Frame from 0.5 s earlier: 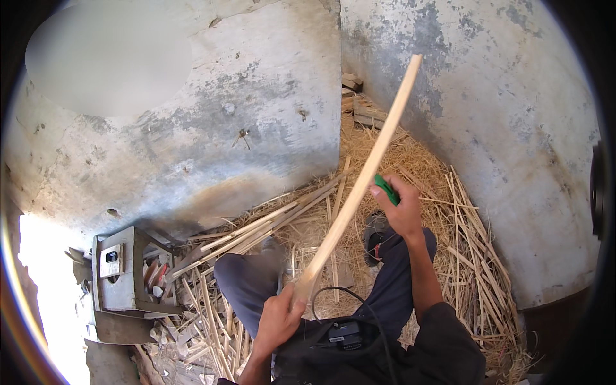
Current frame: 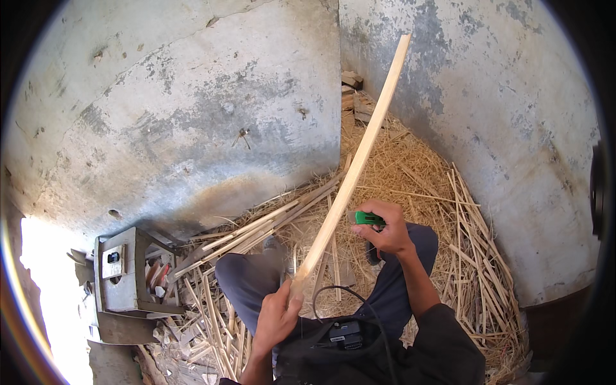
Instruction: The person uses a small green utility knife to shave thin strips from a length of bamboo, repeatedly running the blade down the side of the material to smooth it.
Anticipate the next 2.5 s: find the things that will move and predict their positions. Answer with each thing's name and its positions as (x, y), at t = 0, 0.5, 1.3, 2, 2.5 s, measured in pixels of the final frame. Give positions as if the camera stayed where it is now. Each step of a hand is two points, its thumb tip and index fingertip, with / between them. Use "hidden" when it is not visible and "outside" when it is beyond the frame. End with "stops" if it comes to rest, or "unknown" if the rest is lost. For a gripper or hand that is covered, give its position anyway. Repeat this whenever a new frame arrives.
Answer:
long pale bamboo strip: (357, 166) (365, 167) (369, 169) (362, 176) (340, 176)
green utility knife: (369, 219) (362, 229) (376, 211) (386, 188) (404, 154)
left hand: (301, 294)/(295, 293) (303, 295)/(299, 290) (304, 299)/(308, 286) (300, 297)/(304, 288) (291, 295)/(288, 294)
right hand: (351, 230)/(356, 216) (348, 239)/(351, 222) (360, 219)/(364, 201) (368, 193)/(373, 179) (393, 159)/(397, 153)

